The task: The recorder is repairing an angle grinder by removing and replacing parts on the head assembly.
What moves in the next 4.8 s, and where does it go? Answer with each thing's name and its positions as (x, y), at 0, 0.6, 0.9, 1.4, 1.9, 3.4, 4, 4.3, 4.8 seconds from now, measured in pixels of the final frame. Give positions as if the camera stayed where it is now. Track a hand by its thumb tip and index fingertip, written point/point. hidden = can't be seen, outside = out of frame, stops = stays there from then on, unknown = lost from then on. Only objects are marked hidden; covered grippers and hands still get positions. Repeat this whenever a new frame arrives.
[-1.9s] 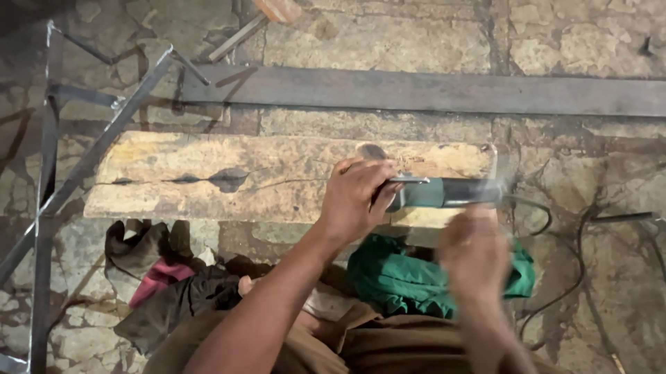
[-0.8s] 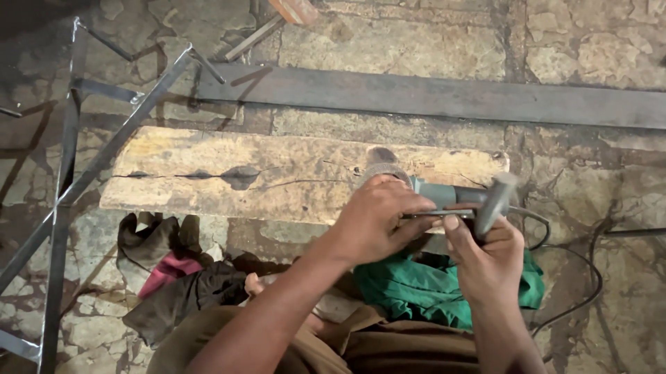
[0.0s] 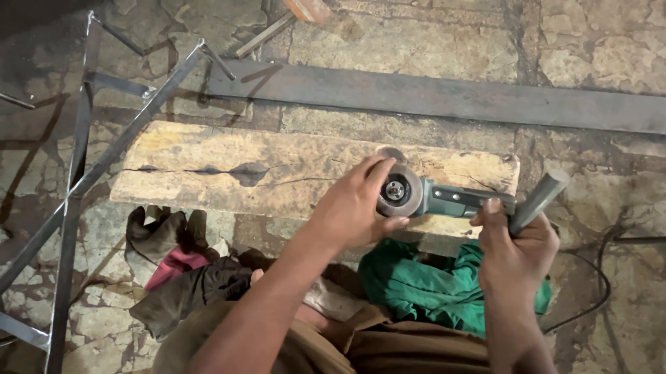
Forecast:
flat black pin spanner: (468, 198) (436, 190) (431, 189) (430, 188) (435, 190) (433, 184) (415, 189) (419, 188) (432, 192)
short round steel rod: (536, 204) (484, 191) (481, 191) (478, 192) (486, 189) (466, 193) (441, 199) (451, 199) (459, 202)
left hand: (413, 232)/(390, 156) (414, 227)/(364, 164) (410, 230)/(380, 160) (412, 209)/(379, 158) (407, 191)/(426, 180) (423, 220)/(426, 157) (427, 223)/(428, 164) (428, 228)/(430, 168) (427, 208)/(434, 185)
right hand: (493, 202)/(487, 208) (450, 193)/(448, 200) (446, 194)/(445, 197) (443, 194)/(443, 197) (452, 197)/(452, 191) (455, 195)/(473, 193) (449, 201)/(463, 194) (452, 204)/(466, 194) (453, 204)/(469, 198)

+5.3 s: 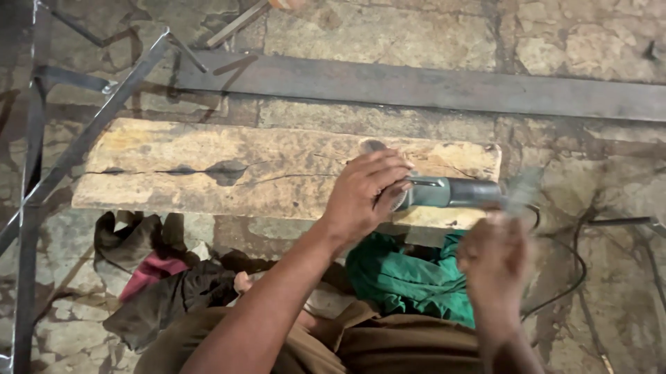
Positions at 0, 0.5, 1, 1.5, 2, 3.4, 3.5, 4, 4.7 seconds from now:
green and black angle grinder: (439, 192) (440, 193) (440, 195) (438, 192) (439, 190) (425, 191) (427, 190) (427, 193) (434, 191)
short round steel rod: (517, 199) (497, 197) (599, 192) (418, 204) (546, 199) (448, 181) stops
left hand: (411, 188)/(411, 174) (406, 187)/(404, 174) (408, 189)/(407, 174) (409, 184)/(407, 168) (403, 180)/(406, 168) (396, 223)/(361, 149) (397, 219)/(368, 147) (408, 196)/(418, 168) (409, 180)/(406, 171)
right hand: (531, 223)/(517, 211) (465, 224)/(455, 233) (526, 232)/(507, 224) (462, 248)/(471, 255) (554, 230)/(528, 221) (423, 184)/(431, 192) (420, 185)/(424, 183) (427, 188)/(431, 190) (474, 208)/(463, 201)

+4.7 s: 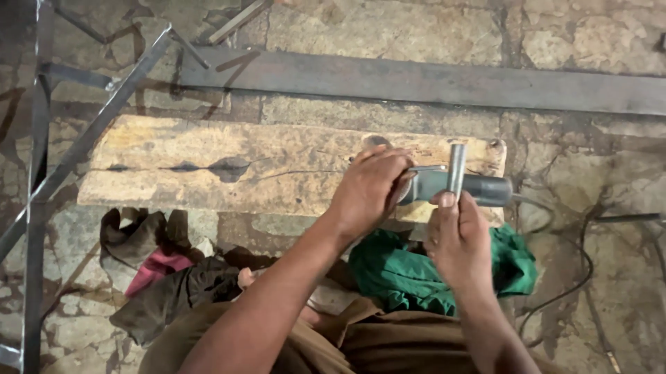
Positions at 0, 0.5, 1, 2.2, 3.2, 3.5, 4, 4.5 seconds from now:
green and black angle grinder: (441, 187) (445, 189) (446, 195) (454, 191) (445, 184) (442, 192) (436, 191) (431, 191)
flat black pin spanner: (421, 168) (426, 170) (421, 173) (428, 169) (440, 191) (460, 180) (444, 179) (428, 177)
short round steel rod: (455, 180) (603, 187) (463, 186) (590, 195) (483, 181) (532, 179) (504, 176) (485, 174)
left hand: (415, 176)/(413, 167) (413, 180)/(414, 165) (413, 178)/(414, 167) (413, 175)/(418, 160) (426, 201)/(423, 190) (401, 222)/(399, 138) (399, 219)/(364, 143) (400, 219)/(363, 154)
right hand: (483, 205)/(471, 198) (500, 206)/(476, 205) (446, 208)/(436, 222) (521, 218)/(509, 210) (453, 196)/(452, 188) (489, 182)/(488, 182) (470, 181)/(469, 178) (453, 179)/(453, 181)

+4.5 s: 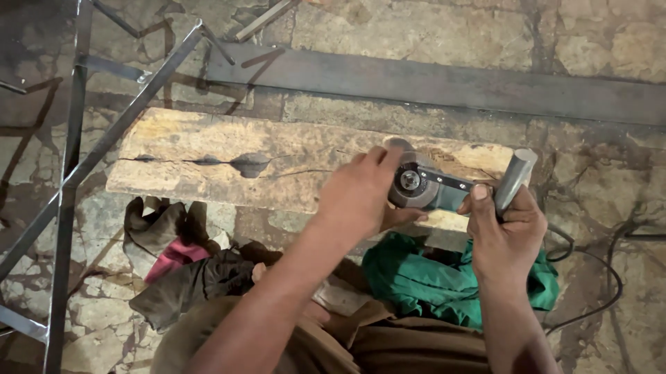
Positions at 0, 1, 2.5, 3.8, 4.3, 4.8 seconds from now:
green and black angle grinder: (454, 197) (450, 196) (450, 196) (448, 200) (469, 203) (471, 199)
flat black pin spanner: (452, 183) (448, 182) (437, 189) (447, 182) (454, 183) (449, 175)
short round steel rod: (512, 183) (508, 181) (513, 185) (478, 186) (518, 201) (617, 200)
left hand: (420, 225)/(385, 157) (425, 221)/(380, 152) (430, 191)/(442, 176) (435, 197)/(449, 163) (443, 193)/(444, 175) (438, 184)/(435, 170)
right hand: (478, 186)/(477, 188) (475, 187)/(473, 183) (485, 189)/(486, 188) (464, 188)/(469, 192) (545, 229)/(539, 214) (568, 232)/(549, 217)

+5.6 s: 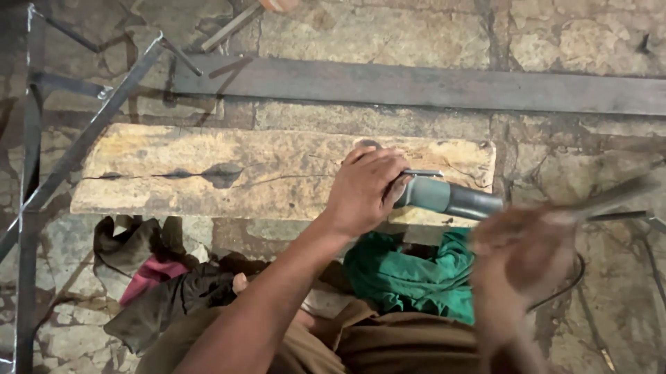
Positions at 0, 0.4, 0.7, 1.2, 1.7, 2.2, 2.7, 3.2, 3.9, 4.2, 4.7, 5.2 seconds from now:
short round steel rod: (598, 201) (444, 192) (480, 207) (543, 190) (443, 188) (546, 192) (504, 179) (610, 204) (584, 190) (537, 183) (555, 199) (463, 178)
right hand: (507, 214)/(504, 218) (496, 211)/(470, 216) (496, 218)/(474, 217) (507, 208)/(472, 205) (467, 203)/(446, 211) (510, 215)/(484, 206) (460, 193)/(444, 211) (543, 199)/(507, 198) (509, 195)/(475, 216) (497, 192)/(465, 215) (553, 207)/(520, 202) (452, 197)/(435, 206)

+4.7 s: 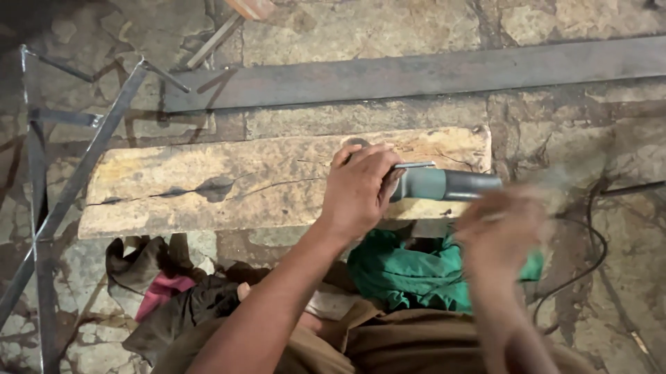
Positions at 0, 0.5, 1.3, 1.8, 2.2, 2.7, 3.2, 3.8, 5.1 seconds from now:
green and black angle grinder: (436, 185) (434, 185) (432, 182) (434, 184) (433, 177) (433, 177) (423, 185) (426, 181) (396, 191)
flat black pin spanner: (410, 165) (404, 162) (403, 160) (406, 161) (396, 146) (422, 191) (467, 178) (494, 147) (437, 160)
short round steel rod: (552, 182) (458, 167) (575, 165) (436, 172) (520, 167) (494, 169) (536, 162) (532, 158) (479, 167)
left hand: (397, 171)/(397, 159) (397, 171)/(396, 160) (392, 167)/(392, 156) (397, 168)/(396, 156) (388, 160)/(388, 150) (410, 205)/(405, 179) (393, 215)/(363, 175) (392, 206)/(355, 138) (361, 212)/(311, 155)
right hand: (551, 191)/(514, 189) (448, 188)/(431, 199) (528, 177)/(504, 183) (447, 194)/(431, 215) (521, 164)/(495, 156) (432, 190)/(437, 186) (484, 166)/(493, 176) (502, 155)/(510, 154) (448, 163)/(458, 163)

